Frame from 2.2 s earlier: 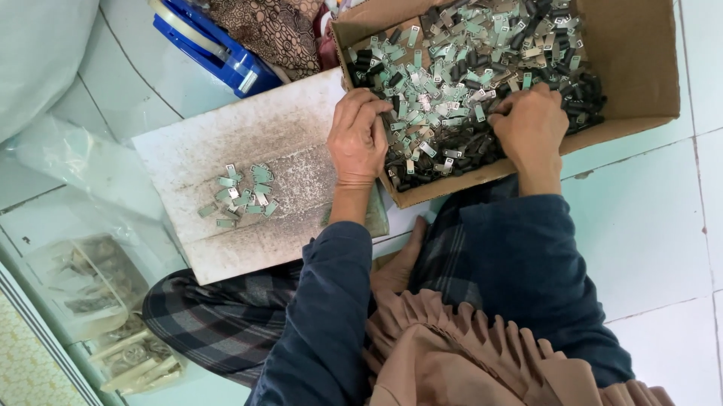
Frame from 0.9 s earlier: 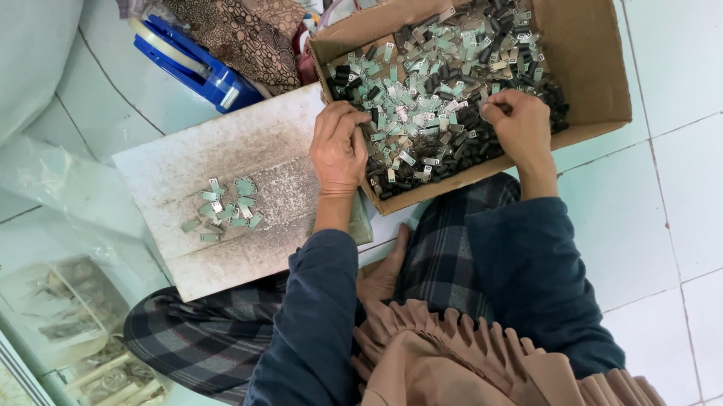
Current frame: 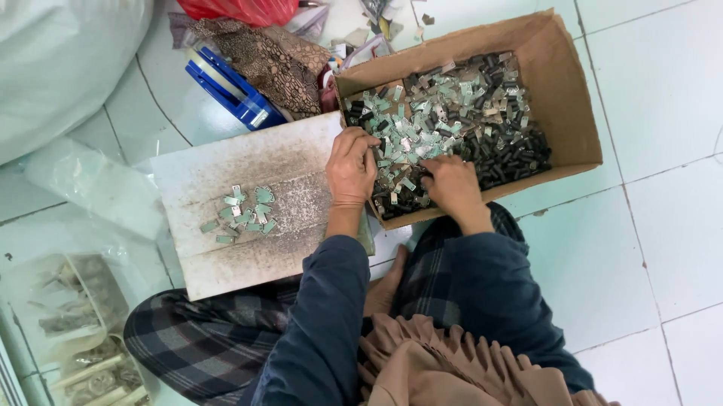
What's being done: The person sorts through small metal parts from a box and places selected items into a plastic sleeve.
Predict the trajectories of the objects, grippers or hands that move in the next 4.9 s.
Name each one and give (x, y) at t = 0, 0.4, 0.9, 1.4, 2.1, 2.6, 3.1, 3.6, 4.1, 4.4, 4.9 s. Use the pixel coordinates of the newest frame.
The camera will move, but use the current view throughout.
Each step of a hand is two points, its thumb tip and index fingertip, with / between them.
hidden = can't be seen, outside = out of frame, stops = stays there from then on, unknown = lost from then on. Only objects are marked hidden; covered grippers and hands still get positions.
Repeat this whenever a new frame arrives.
small clear plastic sleeve: hidden hidden hidden hidden (117, 253) (151, 283) (197, 338) (139, 376) (143, 376) (146, 376) (127, 370)
left hand: (365, 143)/(377, 146) (378, 153)/(387, 153) (286, 269)/(297, 260) (139, 282)/(142, 267) (143, 254)/(111, 250) (130, 287)/(109, 271) (190, 330)/(163, 305) (86, 402)/(49, 364) (114, 386)/(63, 356) outside/(62, 379) (90, 372)/(103, 352)
right hand: (423, 181)/(420, 167) (416, 187)/(416, 168) (425, 177)/(424, 175) (334, 192)/(324, 183) (241, 251)/(229, 244) (240, 255)/(226, 241) (221, 344)/(201, 340) (168, 352)/(180, 346) (165, 390)/(167, 366) (179, 349)/(178, 331) (262, 212)/(262, 192)

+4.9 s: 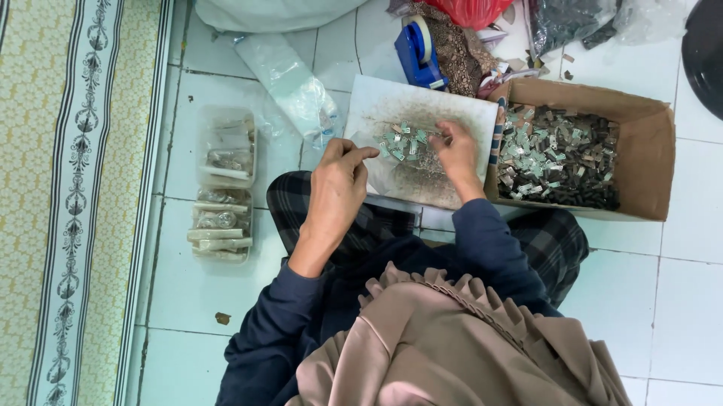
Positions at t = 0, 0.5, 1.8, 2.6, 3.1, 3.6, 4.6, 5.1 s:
small clear plastic sleeve: (380, 171) (376, 165) (366, 158) (379, 173) (368, 163) (373, 169) (374, 167) (350, 161)
small flat metal part: hidden hidden hidden (366, 124) (363, 123) (363, 128) (395, 123) hidden
left hand: (356, 163)/(374, 153) (357, 149)/(368, 125) (335, 145)/(350, 129) (361, 154)/(368, 134) (344, 164)/(353, 137) (342, 181)/(354, 148) (356, 164)/(359, 141) (320, 183)/(323, 138)
right hand: (429, 138)/(437, 125) (435, 144)/(437, 141) (402, 129)/(403, 119) (396, 130)/(396, 117) (367, 123)/(361, 112) (370, 124)/(372, 120) (391, 129)/(397, 125) (382, 139)/(379, 131)

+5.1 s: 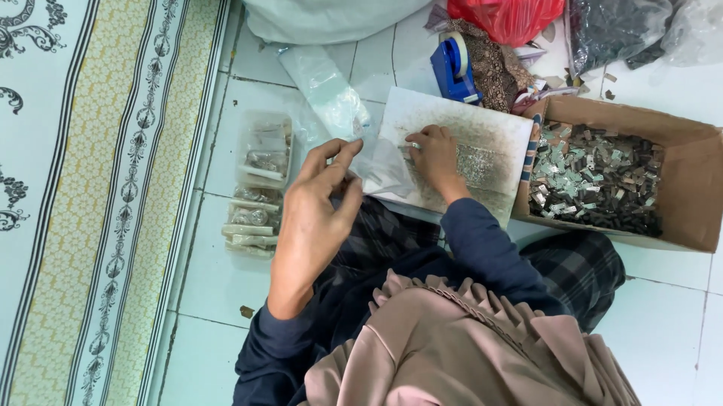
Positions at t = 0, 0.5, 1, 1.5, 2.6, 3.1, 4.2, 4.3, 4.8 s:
small clear plastic sleeve: (383, 166) (405, 177) (407, 163) (396, 170) (412, 160) (404, 157) (418, 140) (416, 152) (428, 147)
left hand: (353, 184)/(359, 143) (387, 170)/(391, 146) (382, 166)/(390, 136) (375, 164)/(379, 140) (390, 162)/(397, 135) (384, 158)/(389, 132) (393, 151)/(399, 116) (397, 153)/(401, 127) (395, 168)/(406, 128)
right hand: (411, 149)/(410, 141) (432, 146)/(437, 142) (449, 140)/(449, 130) (418, 164)/(416, 163) (447, 133)/(449, 128) (417, 146)/(420, 142) (456, 144)/(461, 134) (454, 145)/(457, 136) (469, 140)/(470, 137)

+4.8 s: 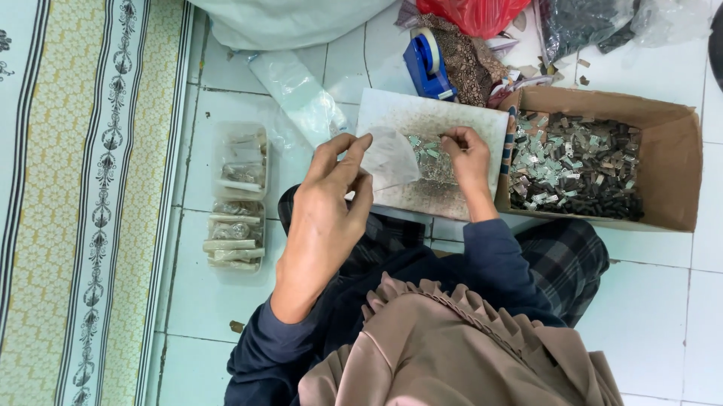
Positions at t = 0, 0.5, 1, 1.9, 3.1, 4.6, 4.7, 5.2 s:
small clear plastic sleeve: (391, 158) (397, 161) (391, 159) (386, 129) (391, 140) (391, 151) (389, 161) (390, 152)
small flat metal part: (442, 136) (399, 171) hidden hidden hidden hidden hidden hidden
left hand: (359, 182)/(366, 141) (375, 168)/(379, 143) (366, 139)/(367, 117) (364, 137)/(366, 102) (371, 166)/(371, 119) (372, 162)/(373, 126) (372, 165)/(375, 138) (370, 167)/(373, 131)
right hand: (443, 140)/(445, 136) (427, 137)/(425, 128) (429, 136)/(424, 126) (376, 191)/(381, 182) (439, 144)/(438, 132) (435, 157)/(439, 152) (435, 155)/(440, 153) (425, 127)/(423, 120)

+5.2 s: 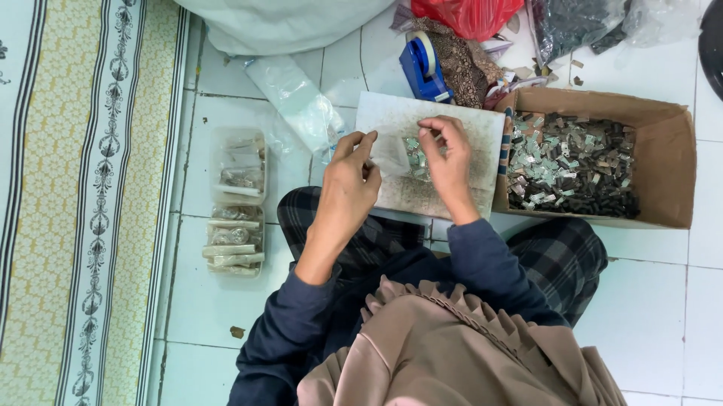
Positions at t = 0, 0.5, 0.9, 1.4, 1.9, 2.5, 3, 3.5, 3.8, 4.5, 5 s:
small clear plastic sleeve: (390, 155) (389, 172) (388, 141) (385, 163) (387, 166) (383, 153) (383, 166) (397, 167) (390, 152) (402, 166) (400, 149)
left hand: (370, 170)/(373, 135) (373, 172)/(375, 147) (364, 164)/(367, 119) (366, 168)/(367, 139) (367, 170)/(370, 141) (360, 170)/(361, 131) (365, 175)/(366, 145) (382, 171)/(385, 140) (371, 165)/(372, 129) (384, 173)/(389, 144) (379, 163)/(383, 126)
right hand: (423, 129)/(421, 123) (418, 144)/(424, 139) (433, 129)/(436, 127) (419, 126)/(420, 121) (417, 142)/(422, 140) (407, 137)/(409, 129) (408, 160)/(415, 155) (402, 152)/(402, 147) (438, 137)/(438, 129) (433, 170)/(444, 169) (436, 132)/(445, 124)

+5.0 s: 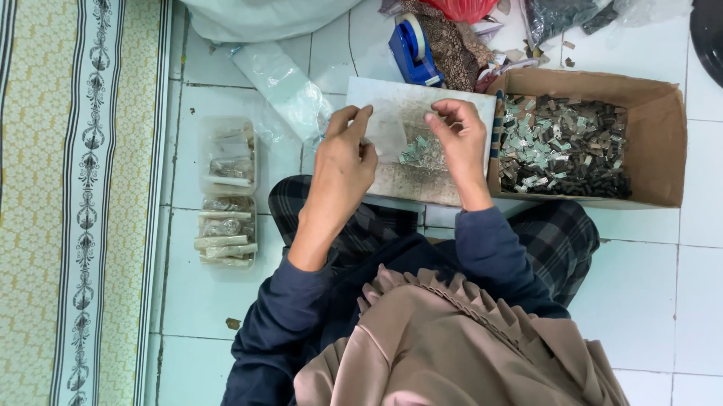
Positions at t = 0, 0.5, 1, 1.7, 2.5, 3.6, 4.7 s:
small clear plastic sleeve: (386, 131) (382, 138) (388, 135) (380, 128) (383, 132) (388, 127) (402, 127)
left hand: (365, 146)/(368, 108) (361, 146)/(365, 114) (369, 146)/(370, 114) (360, 142)/(362, 106) (364, 146)/(366, 109) (368, 144)/(369, 105) (380, 142)/(384, 103)
right hand: (424, 115)/(433, 107) (411, 153)/(415, 146) (435, 116)/(438, 112) (401, 151)/(407, 142) (426, 130)/(426, 127) (404, 152)/(411, 151) (436, 114)/(442, 111)

